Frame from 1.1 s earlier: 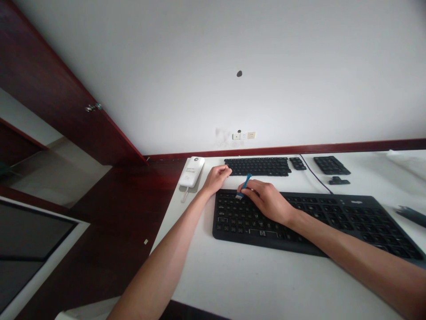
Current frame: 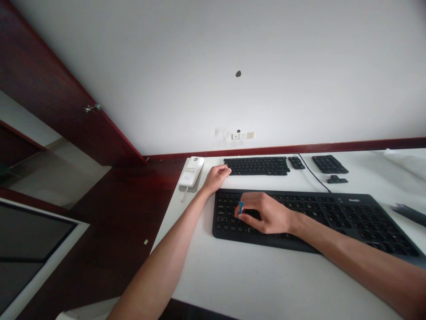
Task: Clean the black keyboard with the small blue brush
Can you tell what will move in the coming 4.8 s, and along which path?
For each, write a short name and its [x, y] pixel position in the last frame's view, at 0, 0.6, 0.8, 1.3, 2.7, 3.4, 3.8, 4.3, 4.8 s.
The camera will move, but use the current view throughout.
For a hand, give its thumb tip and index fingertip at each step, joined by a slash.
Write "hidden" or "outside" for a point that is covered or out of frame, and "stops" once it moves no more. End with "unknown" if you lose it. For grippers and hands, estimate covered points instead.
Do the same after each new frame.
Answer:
small blue brush: [240, 209] [250, 179] [247, 189] [249, 183] [251, 181] [249, 184] [251, 183] [248, 190] [251, 187]
right hand: [239, 216]/[237, 219] [246, 184]/[245, 184] [243, 195]/[241, 196] [246, 186]/[243, 188] [246, 184]/[245, 186] [246, 187]/[245, 190] [246, 186]/[246, 190] [245, 193]/[245, 199] [246, 191]/[245, 197]

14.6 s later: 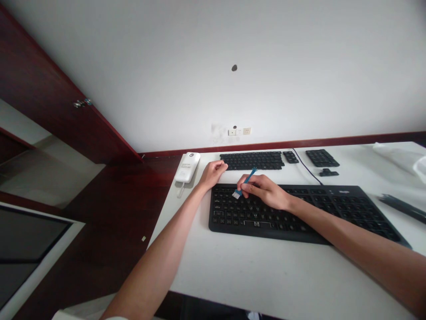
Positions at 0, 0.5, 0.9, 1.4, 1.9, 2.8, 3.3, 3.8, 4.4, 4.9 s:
small blue brush: [246, 183] [242, 188] [244, 187] [242, 189] [240, 192] [242, 193] [241, 194] [242, 192] [243, 197] [245, 198]
right hand: [240, 187]/[239, 194] [239, 190]/[238, 196] [239, 191]/[238, 199] [239, 192]/[237, 197] [238, 196]/[236, 202] [238, 195]/[238, 202] [238, 196]/[237, 203] [238, 197]/[239, 204] [237, 194]/[240, 208] [238, 193]/[245, 210]

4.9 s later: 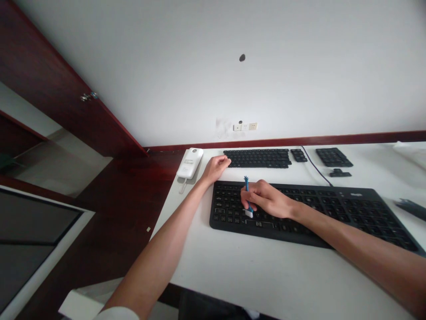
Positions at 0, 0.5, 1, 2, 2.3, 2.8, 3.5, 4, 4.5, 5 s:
right hand: [240, 192]/[247, 209] [241, 195]/[242, 208] [242, 192]/[246, 208] [243, 193]/[241, 205] [242, 195]/[243, 208] [245, 186]/[241, 199] [242, 194]/[245, 209] [242, 193]/[245, 208] [242, 199]/[240, 209] [245, 204]/[244, 216]

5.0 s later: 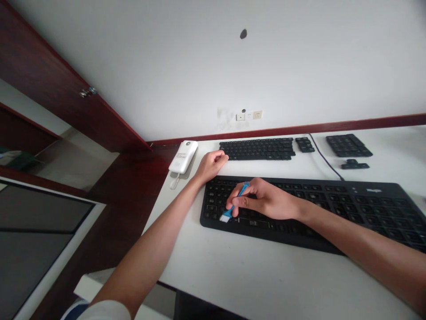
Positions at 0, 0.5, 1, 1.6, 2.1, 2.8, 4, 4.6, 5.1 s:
small blue brush: [236, 201] [236, 205] [238, 201] [238, 196] [235, 201] [237, 196] [230, 202] [228, 206] [227, 209]
right hand: [231, 203]/[233, 216] [231, 207]/[229, 214] [231, 204]/[229, 213] [233, 199]/[230, 209] [232, 202]/[227, 211] [233, 197]/[233, 212] [229, 199]/[225, 210] [230, 202]/[223, 215] [230, 205]/[225, 219]

